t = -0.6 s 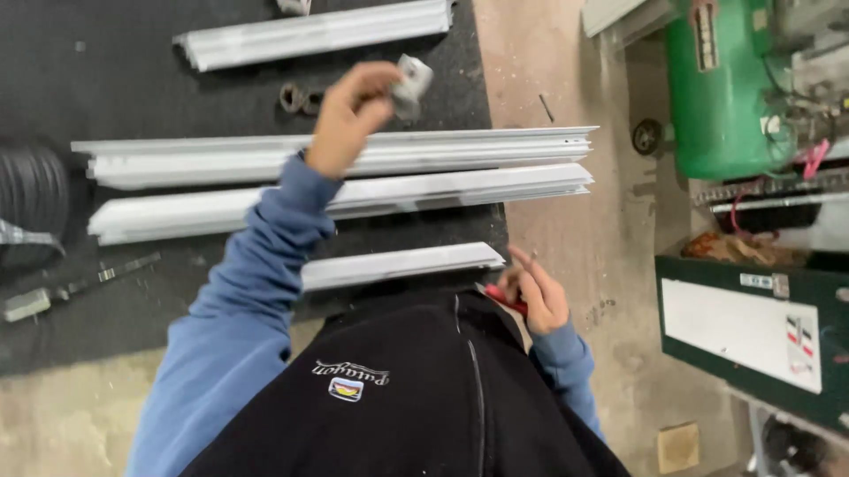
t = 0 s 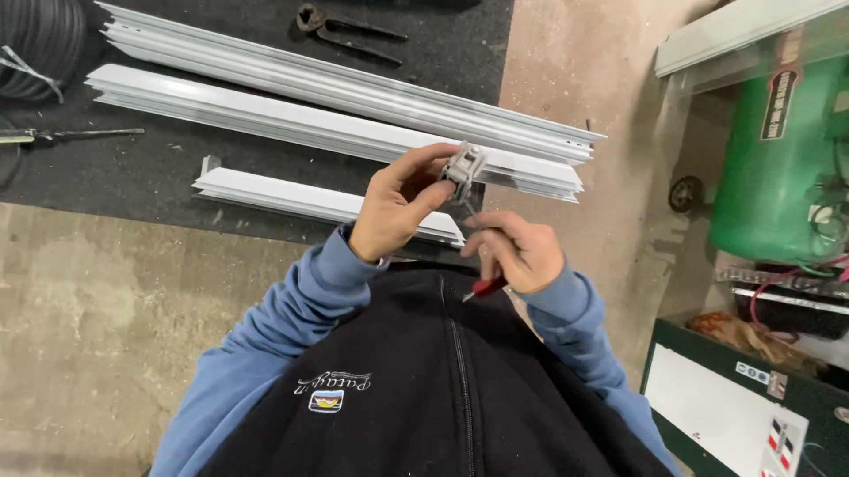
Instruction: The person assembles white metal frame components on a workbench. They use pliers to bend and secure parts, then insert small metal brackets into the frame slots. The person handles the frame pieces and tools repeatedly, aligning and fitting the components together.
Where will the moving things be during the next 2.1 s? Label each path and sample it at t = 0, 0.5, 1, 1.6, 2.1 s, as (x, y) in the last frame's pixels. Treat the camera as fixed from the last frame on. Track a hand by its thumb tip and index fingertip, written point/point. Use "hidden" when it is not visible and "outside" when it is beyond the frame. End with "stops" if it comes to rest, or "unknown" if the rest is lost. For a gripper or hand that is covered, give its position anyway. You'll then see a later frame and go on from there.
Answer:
small grey metal corner bracket: (463, 171) (450, 181) (457, 198) (461, 220) (464, 233)
red-handled hex key: (488, 276) (450, 283) (454, 255) (524, 282) (502, 222)
left hand: (448, 192)/(454, 158) (430, 199)/(431, 182) (441, 225)/(450, 213) (463, 282)/(482, 270) (414, 236)/(420, 202)
right hand: (494, 231)/(476, 220) (460, 228)/(447, 227) (458, 237)/(456, 232) (503, 276)/(513, 246) (473, 247)/(475, 237)

